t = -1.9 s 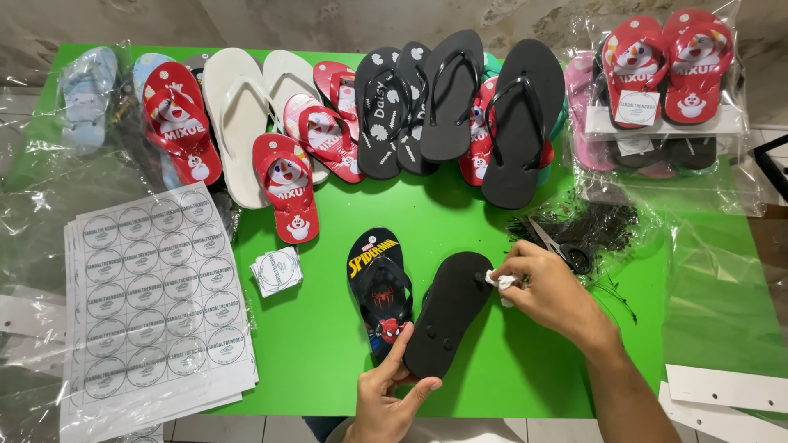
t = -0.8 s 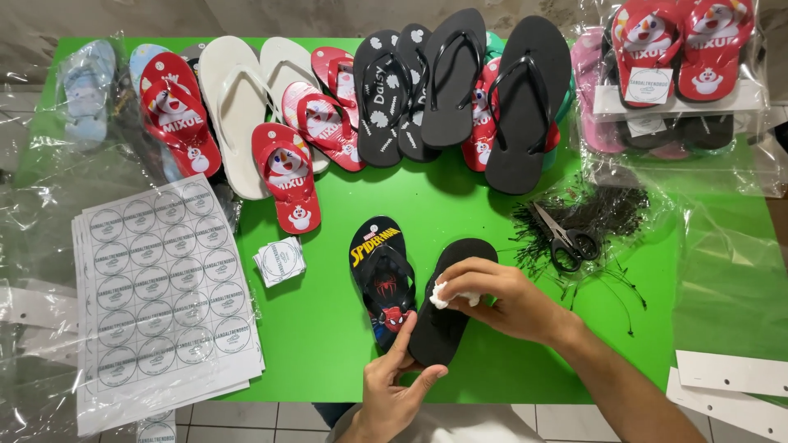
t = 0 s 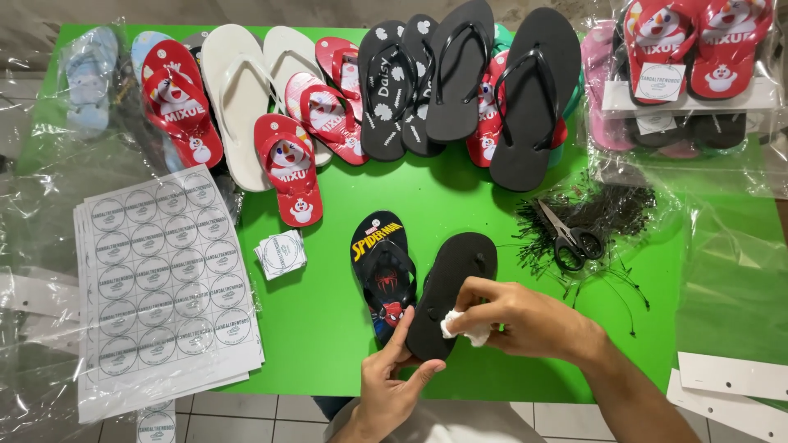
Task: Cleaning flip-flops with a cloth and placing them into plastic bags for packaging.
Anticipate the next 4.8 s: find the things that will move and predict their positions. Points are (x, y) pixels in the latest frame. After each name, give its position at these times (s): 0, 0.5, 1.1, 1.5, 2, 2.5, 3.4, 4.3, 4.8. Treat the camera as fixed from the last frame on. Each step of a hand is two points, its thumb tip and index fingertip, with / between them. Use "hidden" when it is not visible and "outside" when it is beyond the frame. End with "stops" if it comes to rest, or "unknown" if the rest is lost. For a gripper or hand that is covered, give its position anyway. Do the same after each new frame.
black Spider-Man flip-flop (right foot): (451, 297) (453, 297) (476, 291) (463, 292) (474, 289) (472, 300) stops
black Spider-Man flip-flop (left foot): (384, 277) (384, 277) (384, 277) (384, 277) (384, 277) (383, 280) (416, 298) (400, 294) (400, 292)
crumpled white cloth: (465, 326) (446, 331) (513, 299) (515, 287) (531, 267) (518, 267) (492, 265) (447, 308) (436, 317)
left hand: (442, 365)/(408, 310) (449, 375)/(418, 317) (457, 363)/(458, 345) (455, 364)/(479, 354) (465, 352)/(486, 347) (431, 335)/(396, 298) (360, 337)/(370, 308) (377, 348)/(356, 307) (379, 345)/(359, 308)
right hand: (474, 336)/(451, 331) (451, 335)/(430, 328) (505, 307)/(492, 307) (507, 296)/(499, 296) (522, 272)/(514, 268) (508, 270)/(503, 263) (487, 272)/(486, 253) (458, 305)/(435, 305) (450, 316)/(423, 316)

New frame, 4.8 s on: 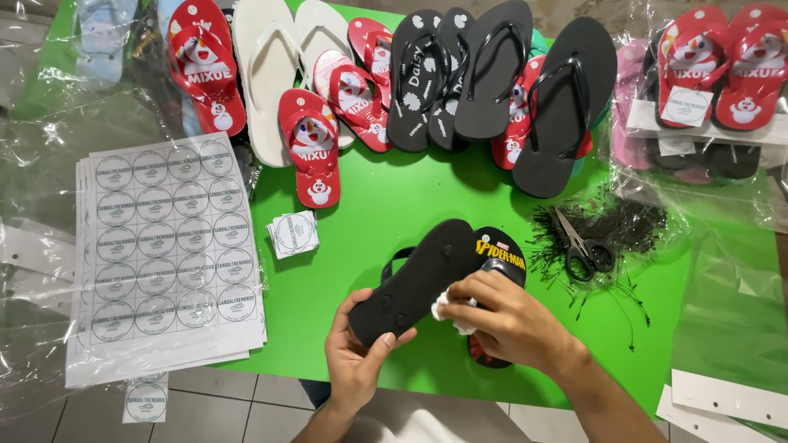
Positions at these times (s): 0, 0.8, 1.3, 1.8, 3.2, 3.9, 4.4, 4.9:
black Spider-Man flip-flop (left foot): (414, 283) (420, 288) (434, 299) (440, 293) (436, 301) (433, 298) (442, 296) (454, 291)
crumpled white cloth: (453, 311) (461, 326) (453, 323) (455, 326) (519, 266) (494, 280) (479, 290) (477, 298)
left hand: (391, 334)/(373, 295) (397, 342)/(379, 301) (417, 361)/(400, 316) (417, 353)/(418, 338) (403, 356)/(383, 329) (399, 348)/(377, 317) (401, 352)/(392, 314) (403, 344)/(409, 307)
right hand: (466, 312)/(441, 309) (468, 328)/(445, 328) (455, 328)/(440, 321) (461, 339)/(439, 324) (522, 264)/(511, 245) (501, 283)/(484, 270) (486, 293)/(467, 280) (487, 301)/(464, 289)

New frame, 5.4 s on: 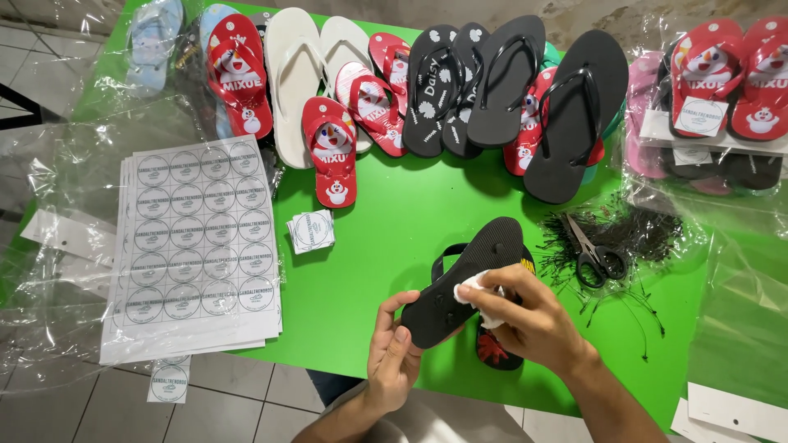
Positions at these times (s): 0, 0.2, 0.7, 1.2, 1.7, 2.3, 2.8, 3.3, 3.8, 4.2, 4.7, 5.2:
black Spider-Man flip-flop (left foot): (463, 283) (452, 272) (444, 266) (459, 277) (456, 271) (458, 278) (456, 284) (459, 291) (464, 294) (454, 289) (436, 287) (425, 288)
crumpled white cloth: (479, 295) (482, 326) (477, 318) (456, 321) (455, 337) (478, 316) (485, 294) (486, 285) (491, 297) (502, 314) (483, 318) (479, 318)
left hand: (405, 328)/(416, 296) (397, 321)/(404, 289) (399, 325)/(401, 289) (421, 340)/(427, 308) (417, 342)/(420, 302) (411, 340)/(418, 305) (402, 338)/(413, 308) (391, 329)/(405, 301) (399, 337)/(413, 308) (391, 342)/(405, 310) (376, 345)/(386, 314) (367, 351)/(374, 319)
right hand: (488, 299)/(464, 291) (487, 329)/(464, 321) (480, 321)/(460, 311) (455, 353)/(450, 349) (455, 355)/(442, 344) (478, 325)/(464, 314) (497, 297)/(471, 291) (501, 299)/(479, 285) (511, 319)/(486, 299) (512, 342)/(489, 317) (495, 332)/(469, 318) (488, 329)/(471, 319)

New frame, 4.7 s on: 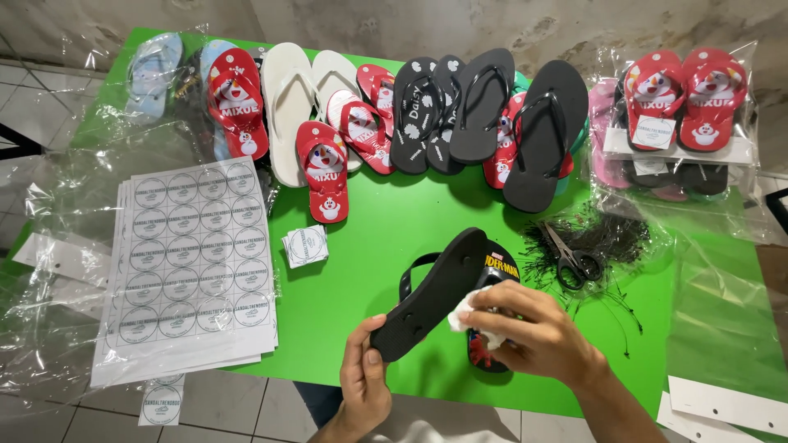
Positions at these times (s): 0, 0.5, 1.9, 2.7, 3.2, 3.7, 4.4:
black Spider-Man flip-flop (left foot): (428, 294) (419, 297) (407, 293) (436, 288) (440, 288) (440, 288) (450, 284)
crumpled white cloth: (474, 317) (473, 320) (613, 341) (580, 352) stops
left hand: (374, 352)/(383, 321) (365, 359)/(371, 328) (404, 369)/(419, 344) (450, 364)/(449, 342) (442, 352)/(445, 340) (446, 351)/(450, 337) (452, 331)/(455, 314)
right hand: (486, 328)/(461, 316) (480, 327)/(463, 317) (613, 350)/(607, 327) (635, 347)/(630, 336) (590, 325)/(581, 312) (612, 325)/(587, 310) (608, 319)/(592, 317)

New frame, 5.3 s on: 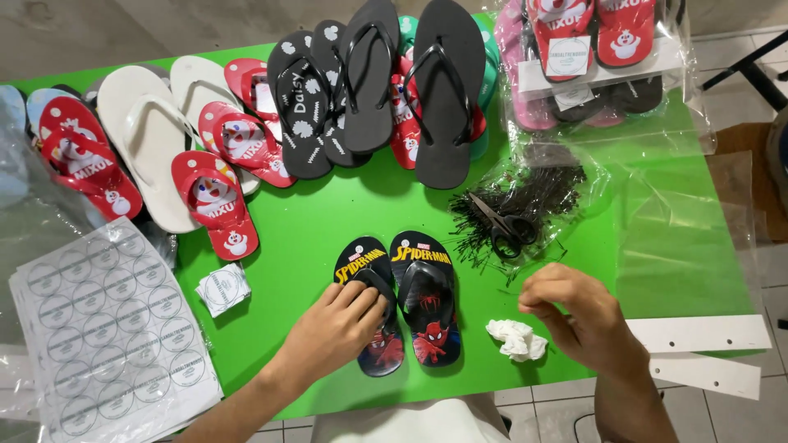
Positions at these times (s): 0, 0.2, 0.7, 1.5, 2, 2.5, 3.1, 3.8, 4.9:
black Spider-Man flip-flop (left foot): (369, 305) (369, 305) (362, 303) (361, 303) (360, 301) (363, 302) (359, 304) stops
thin black tag fastener: (517, 297) (455, 286) (411, 294) (404, 296) (394, 300) (394, 299) (394, 293) (392, 306) (388, 305)
left hand: (380, 318)/(381, 301) (385, 305)/(373, 302) (376, 317)/(371, 308) (382, 305)/(378, 298) (383, 301)/(379, 297) (385, 302)/(378, 299) (367, 305)/(365, 305) (384, 320)/(379, 320) (381, 306)/(379, 305)
right hand: (526, 305)/(526, 303) (472, 292)/(459, 287) (438, 297)/(418, 296) (413, 301)/(409, 286) (407, 300)/(405, 299) (406, 297)/(403, 298) (409, 300)/(405, 299) (399, 307)/(399, 302) (397, 317)/(395, 307)

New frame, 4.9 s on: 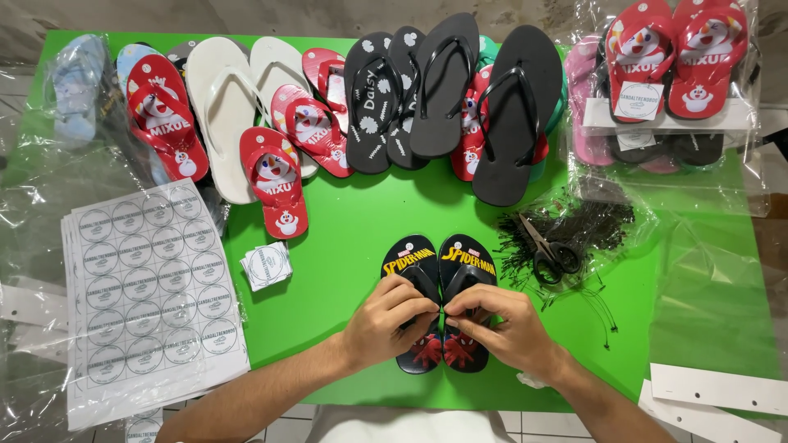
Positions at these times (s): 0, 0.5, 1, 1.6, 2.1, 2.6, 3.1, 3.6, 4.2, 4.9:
left hand: (435, 310)/(433, 309) (435, 313)/(435, 310) (439, 317)/(437, 312) (441, 317)/(439, 314) (441, 311)/(439, 309) (434, 310)/(434, 312) (429, 308)/(429, 310) (429, 337)/(426, 324) (438, 333)/(435, 331) (439, 334)/(436, 332)
right hand: (449, 324)/(449, 313) (446, 321)/(444, 314) (445, 321)/(443, 315) (447, 325)/(444, 318) (446, 324)/(446, 315) (445, 319)/(444, 314) (444, 322)/(443, 313) (545, 320)/(544, 306) (666, 368)/(720, 351) (651, 383)/(682, 342)

